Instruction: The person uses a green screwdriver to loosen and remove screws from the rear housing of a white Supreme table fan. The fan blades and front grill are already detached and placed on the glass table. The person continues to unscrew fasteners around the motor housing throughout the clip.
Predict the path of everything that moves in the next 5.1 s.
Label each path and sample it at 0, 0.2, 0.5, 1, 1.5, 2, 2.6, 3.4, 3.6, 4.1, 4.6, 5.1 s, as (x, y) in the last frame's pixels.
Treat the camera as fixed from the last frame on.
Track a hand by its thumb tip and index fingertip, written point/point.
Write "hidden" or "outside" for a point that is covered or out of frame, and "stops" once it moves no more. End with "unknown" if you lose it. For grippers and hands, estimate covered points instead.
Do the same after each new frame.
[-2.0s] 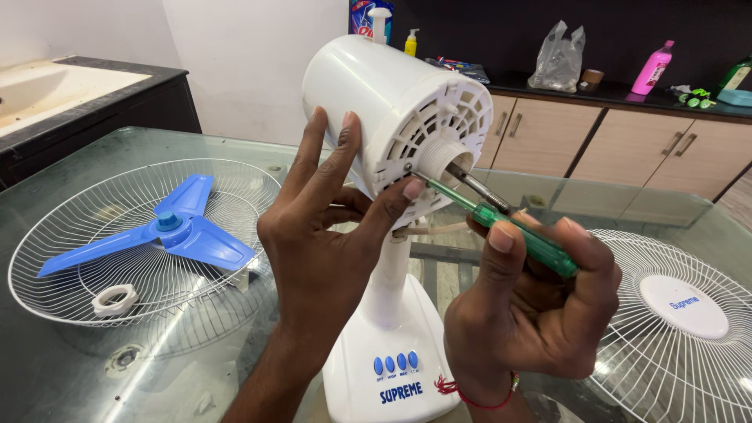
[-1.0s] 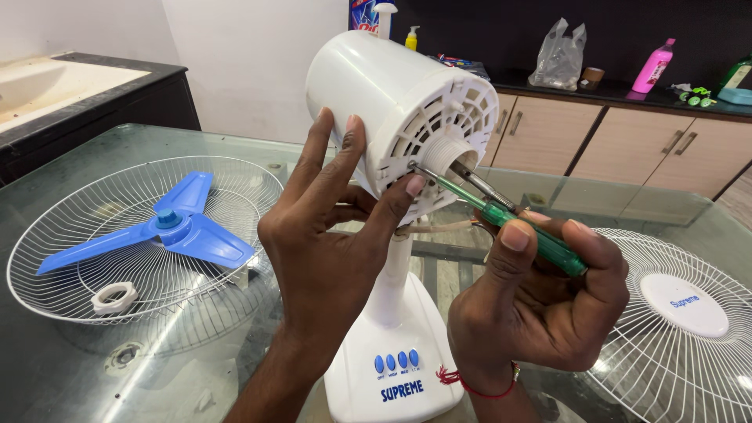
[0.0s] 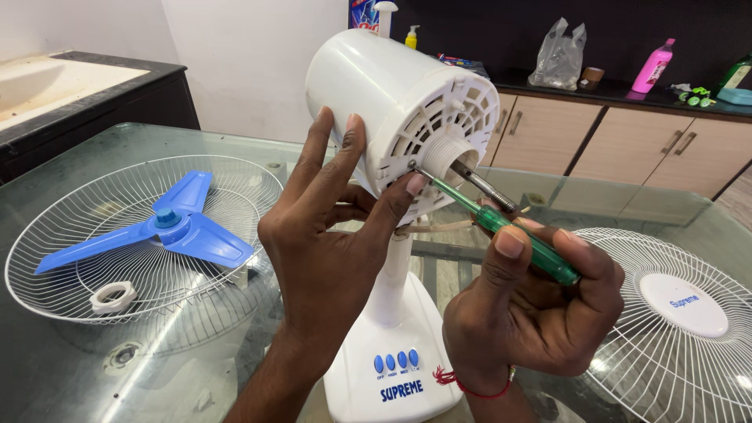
green screwdriver: (498, 226) (496, 224) (486, 225) (502, 221) (502, 221) (510, 215) (515, 204) (512, 210) (504, 214) (506, 217) (468, 201) (515, 222)
left hand: (413, 185)/(360, 118) (412, 185)/(361, 119) (405, 184)/(362, 121) (413, 187)/(363, 127) (424, 198)/(269, 98) (420, 214)/(275, 98) (421, 214)/(276, 102) (421, 215)/(274, 97) (421, 215)/(274, 102) (421, 215)/(273, 103) (420, 216)/(274, 105) (422, 218)/(279, 106)
right hand: (517, 234)/(559, 238) (510, 231)/(552, 234) (496, 236)/(533, 239) (517, 232)/(557, 235) (529, 228)/(567, 242) (535, 215)/(570, 235) (535, 177)/(558, 183) (494, 211)/(510, 200) (515, 211)/(505, 204) (482, 214)/(492, 184) (480, 206)/(481, 197) (479, 207)/(489, 189)

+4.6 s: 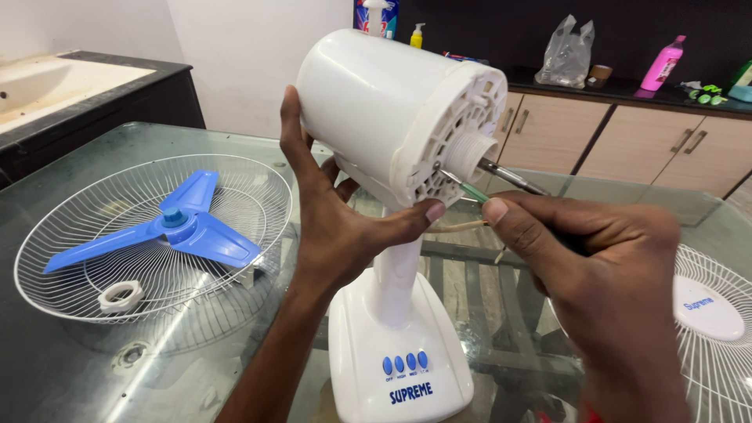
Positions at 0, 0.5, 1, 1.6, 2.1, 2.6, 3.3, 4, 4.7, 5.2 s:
green screwdriver: (484, 201) (535, 223) (528, 211) (516, 205) (489, 190) (517, 232) (539, 220) (534, 221) stops
right hand: (497, 206)/(497, 197) (497, 207)/(506, 188) (498, 207)/(509, 178) (496, 206)/(503, 175) (501, 224)/(491, 177) (494, 216)/(542, 215) (546, 228)/(657, 262) (565, 227)/(654, 282) (559, 228)/(638, 262) (555, 229)/(647, 256)

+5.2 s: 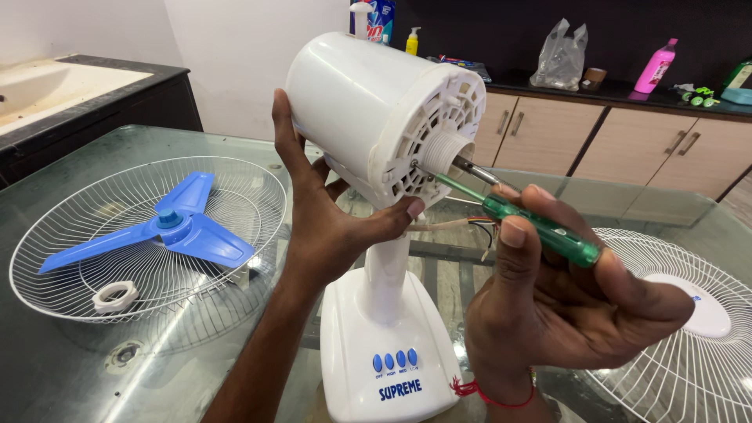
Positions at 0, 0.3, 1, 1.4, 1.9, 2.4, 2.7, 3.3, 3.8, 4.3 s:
right hand: (526, 223)/(611, 248) (522, 225)/(607, 266) (537, 234)/(603, 272) (540, 231)/(610, 259) (545, 224)/(611, 252) (537, 240)/(608, 253) (545, 235)/(606, 259) (542, 241)/(590, 265) (546, 226)/(602, 251) (539, 236)/(593, 232)

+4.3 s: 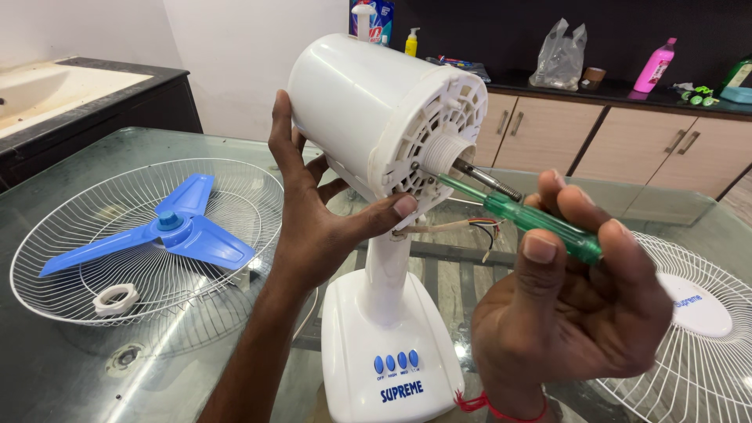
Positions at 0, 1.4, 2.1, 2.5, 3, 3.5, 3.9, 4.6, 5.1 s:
green screwdriver: (511, 211) (506, 216) (506, 215) (505, 216) (511, 212) (514, 212) (519, 210) (514, 210) (524, 203)
right hand: (542, 235)/(596, 230) (544, 238)/(599, 246) (529, 243)/(583, 235) (537, 237)/(577, 237) (538, 239)/(588, 237) (537, 243)/(608, 227) (543, 232)/(627, 228) (537, 243)/(614, 231) (545, 235)/(624, 222)

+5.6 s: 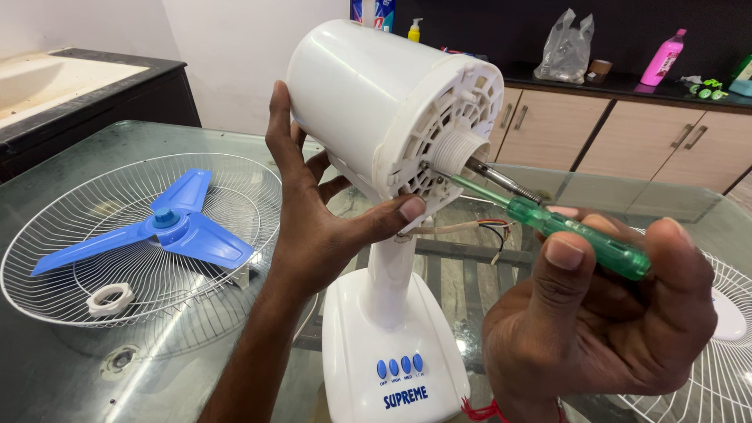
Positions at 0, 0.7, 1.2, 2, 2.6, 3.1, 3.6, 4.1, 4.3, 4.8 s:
green screwdriver: (536, 217) (536, 215) (538, 214) (540, 213) (540, 218) (542, 217) (543, 219) (541, 231) (543, 231) (584, 240)
right hand: (566, 251)/(654, 245) (561, 251)/(647, 241) (554, 255)/(634, 244) (546, 249)/(638, 242) (548, 239)/(638, 229) (559, 244)/(644, 239) (556, 260)/(618, 248) (547, 255)/(607, 239) (535, 254)/(607, 240) (595, 266)/(615, 260)

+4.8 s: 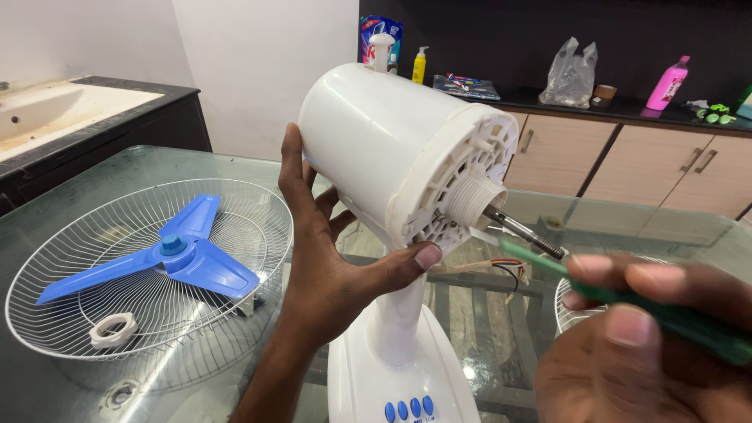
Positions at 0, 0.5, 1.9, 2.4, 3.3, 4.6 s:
green screwdriver: (605, 294) (595, 296) (624, 309) (553, 342) (640, 285) (627, 318)
small metal screw: (439, 214) hidden (515, 272) (462, 308) (281, 329) (291, 333)
left hand: (430, 258)/(286, 134) (431, 266)/(286, 133) (422, 266)/(256, 147) (436, 342)/(431, 305) (262, 321)/(267, 326) (286, 330)/(271, 327)
right hand: (619, 324)/(640, 317) (461, 264)/(488, 235) (517, 305)/(532, 272) (490, 332)/(474, 308) (565, 318)/(556, 314) (586, 263)/(581, 265)

